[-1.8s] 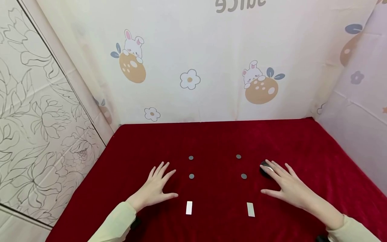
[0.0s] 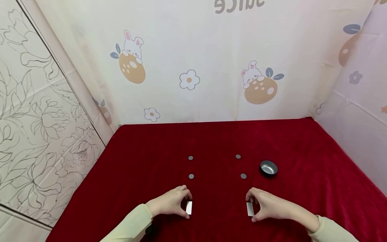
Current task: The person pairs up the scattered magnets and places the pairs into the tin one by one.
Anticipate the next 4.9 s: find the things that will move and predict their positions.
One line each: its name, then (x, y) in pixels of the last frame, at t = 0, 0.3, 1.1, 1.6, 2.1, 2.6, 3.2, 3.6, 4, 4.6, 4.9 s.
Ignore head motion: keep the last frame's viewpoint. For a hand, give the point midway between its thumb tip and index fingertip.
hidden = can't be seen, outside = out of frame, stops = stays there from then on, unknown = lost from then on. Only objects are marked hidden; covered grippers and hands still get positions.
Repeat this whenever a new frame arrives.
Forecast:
silver rectangular magnet: (189, 208) (189, 208) (192, 208) (199, 205) (205, 205) (210, 204) (215, 204) (214, 204) (215, 207) (218, 200) (222, 194)
silver rectangular magnet: (250, 209) (250, 209) (246, 208) (238, 207) (230, 205) (225, 204) (220, 204) (220, 205) (221, 207) (224, 202) (228, 195)
left hand: (197, 210) (197, 211) (199, 211) (206, 208) (212, 207) (216, 206) (220, 207) (221, 207) (223, 207) (226, 200) (229, 194)
right hand: (256, 212) (257, 212) (254, 210) (246, 209) (237, 208) (232, 206) (229, 206) (229, 204) (236, 199) (254, 183) (262, 177)

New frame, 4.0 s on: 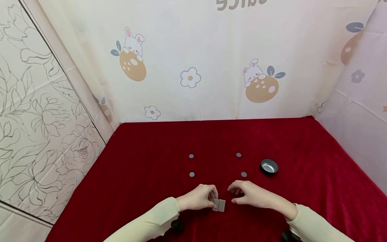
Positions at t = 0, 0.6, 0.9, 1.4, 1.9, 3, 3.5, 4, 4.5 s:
silver rectangular magnet: (216, 205) (219, 198) (223, 192) (234, 182) (243, 173) (259, 165) (265, 165) stops
silver rectangular magnet: (221, 206) (225, 200) (229, 194) (240, 182) (248, 173) (264, 164) (269, 165) hidden hidden
left hand: (224, 205) (227, 198) (230, 192) (241, 182) (250, 172) (266, 164) (271, 163) (271, 163) (266, 165)
right hand: (236, 198) (255, 182) (263, 175) (275, 168) stops

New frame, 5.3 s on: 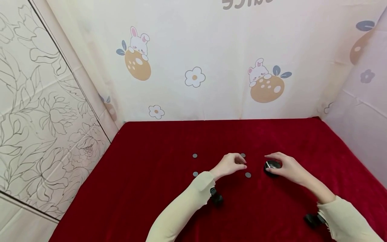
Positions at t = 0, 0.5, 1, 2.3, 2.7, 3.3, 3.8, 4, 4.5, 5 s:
dark gray disc magnet: (195, 174) hidden hidden (196, 174) (197, 174) (204, 175) (211, 175) (213, 175) (218, 176) (220, 176)
dark gray disc magnet: (248, 175) (248, 175) (248, 175) (248, 175) (248, 175) (241, 175) (234, 175) (231, 176) (226, 176) (224, 176)
left hand: (253, 166) (237, 168) (218, 171) (203, 177) (204, 177) (212, 177) (219, 178) (221, 178) (225, 179) (228, 180)
right hand: (273, 165) (262, 167) (257, 172) (253, 177) (254, 177) (247, 176) (240, 176) (237, 177) (232, 177) (231, 178)

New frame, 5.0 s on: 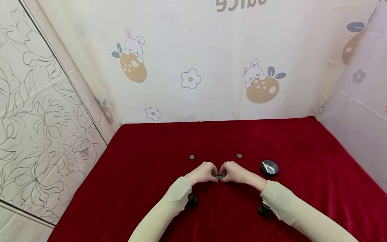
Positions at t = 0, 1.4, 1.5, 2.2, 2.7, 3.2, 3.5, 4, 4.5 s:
dark gray disc magnet: (221, 177) (222, 177) (222, 177) (222, 179) (224, 178) (230, 175) (235, 172) (242, 169) (251, 166)
left hand: (224, 180) (229, 180) (229, 180) (229, 181) (230, 181) (237, 178) (242, 174) (249, 171) (258, 168)
right hand: (227, 179) (249, 170) (251, 170) (269, 168) (278, 168) stops

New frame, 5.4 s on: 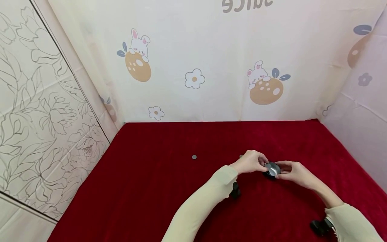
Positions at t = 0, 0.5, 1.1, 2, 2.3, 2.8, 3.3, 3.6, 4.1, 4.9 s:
left hand: (276, 169) (281, 168) (276, 165) (252, 163) (241, 160) (221, 155) (205, 156) (202, 159) (202, 158) (208, 160)
right hand: (282, 171) (282, 170) (281, 170) (267, 161) (260, 157) (251, 155) (246, 156) (247, 156) (246, 157) (243, 159)

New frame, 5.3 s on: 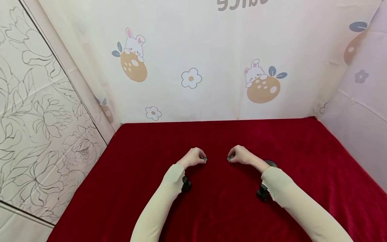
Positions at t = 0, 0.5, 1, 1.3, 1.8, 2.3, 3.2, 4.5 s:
dark gray disc magnet: (205, 159) (211, 161) (216, 162) (216, 163) (217, 163) (218, 162) hidden hidden
dark gray disc magnet: (229, 159) (224, 160) (221, 161) (220, 162) (221, 163) (221, 163) (221, 164) (236, 162)
left hand: (212, 161) (219, 163) (223, 164) (224, 164) (225, 163) (227, 163) (229, 165) (242, 164)
right hand: (235, 160) (230, 161) (228, 163) (228, 163) (232, 162) (239, 163) (261, 162) (283, 168)

